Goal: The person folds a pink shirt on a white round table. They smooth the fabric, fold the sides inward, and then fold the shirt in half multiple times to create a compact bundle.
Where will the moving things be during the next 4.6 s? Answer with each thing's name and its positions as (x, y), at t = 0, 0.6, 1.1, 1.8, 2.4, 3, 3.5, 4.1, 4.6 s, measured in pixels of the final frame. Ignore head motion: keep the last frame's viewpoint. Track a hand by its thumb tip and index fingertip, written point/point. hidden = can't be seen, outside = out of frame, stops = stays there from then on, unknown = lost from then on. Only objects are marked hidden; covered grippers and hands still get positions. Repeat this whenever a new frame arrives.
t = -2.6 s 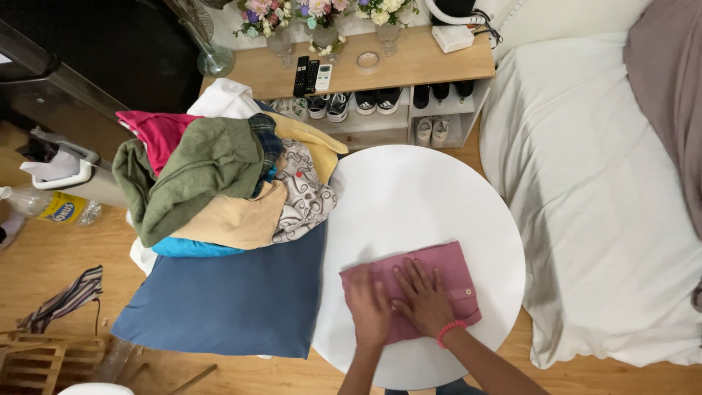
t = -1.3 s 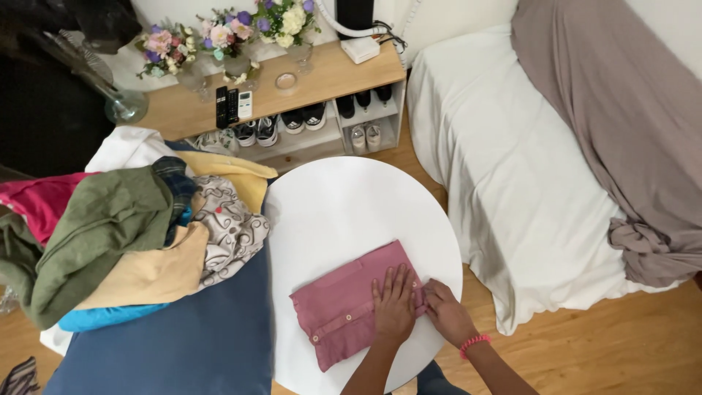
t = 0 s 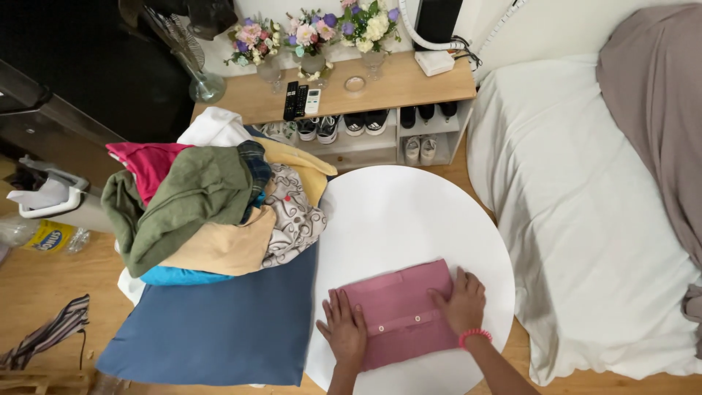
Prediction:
pink buttoned shirt: (393, 314) (410, 236) (403, 279) (403, 313) (406, 316) (403, 321) (412, 323) (411, 312) (413, 302)
left hand: (359, 306)/(341, 290) (358, 212)/(391, 215) (372, 285)/(372, 282) (366, 309)/(357, 294) (358, 267)/(357, 265) (364, 285)/(360, 280) (388, 306)/(377, 293) (404, 324)/(386, 294) (392, 318)/(371, 291)
right hand: (429, 291)/(461, 269) (416, 274)/(402, 260) (415, 336)/(405, 325) (439, 320)/(435, 301) (427, 259)/(430, 252) (401, 271)/(399, 258) (455, 271)/(452, 262) (432, 254)/(433, 255) (454, 254)/(454, 248)

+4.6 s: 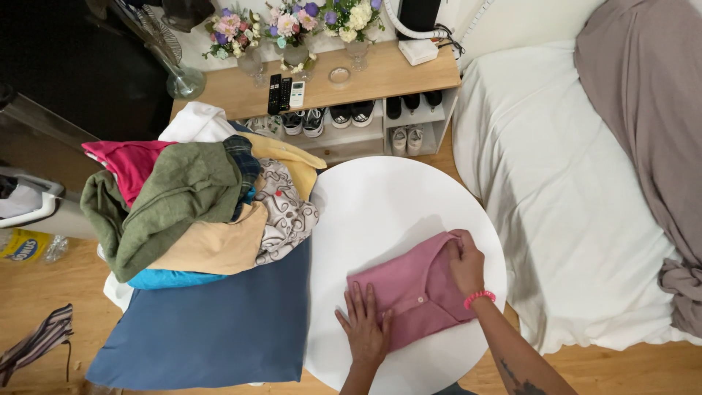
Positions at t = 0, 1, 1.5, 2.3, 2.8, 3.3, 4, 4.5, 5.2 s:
pink buttoned shirt: (410, 293) (419, 285) (413, 287) (420, 291) (416, 293) (417, 300) (419, 321) stops
left hand: (390, 310)/(368, 284) (378, 289)/(355, 277) (375, 285)/(371, 283) (398, 296)/(379, 274) (377, 296)/(362, 278) (374, 282)/(368, 276) (400, 302)/(394, 293) (383, 275)/(381, 273) (399, 273)/(388, 266)
right hand: (448, 243)/(448, 237) (474, 268)/(483, 271) (467, 275)/(474, 275) (413, 277)/(412, 251) (451, 272)/(471, 251) (464, 266)/(481, 256) (449, 279)/(451, 273) (447, 280)/(447, 265) (440, 284)/(451, 263)

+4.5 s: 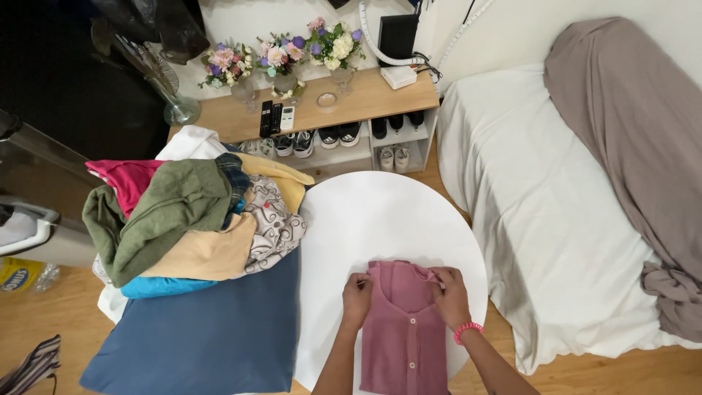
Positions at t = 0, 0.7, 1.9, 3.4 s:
left hand: (372, 282)/(370, 281) (386, 278)/(376, 273) (396, 290)/(405, 285) (406, 328)/(389, 301)
right hand: (433, 282)/(432, 268) (426, 287)/(436, 267) (419, 300)/(411, 280) (405, 316)/(400, 289)

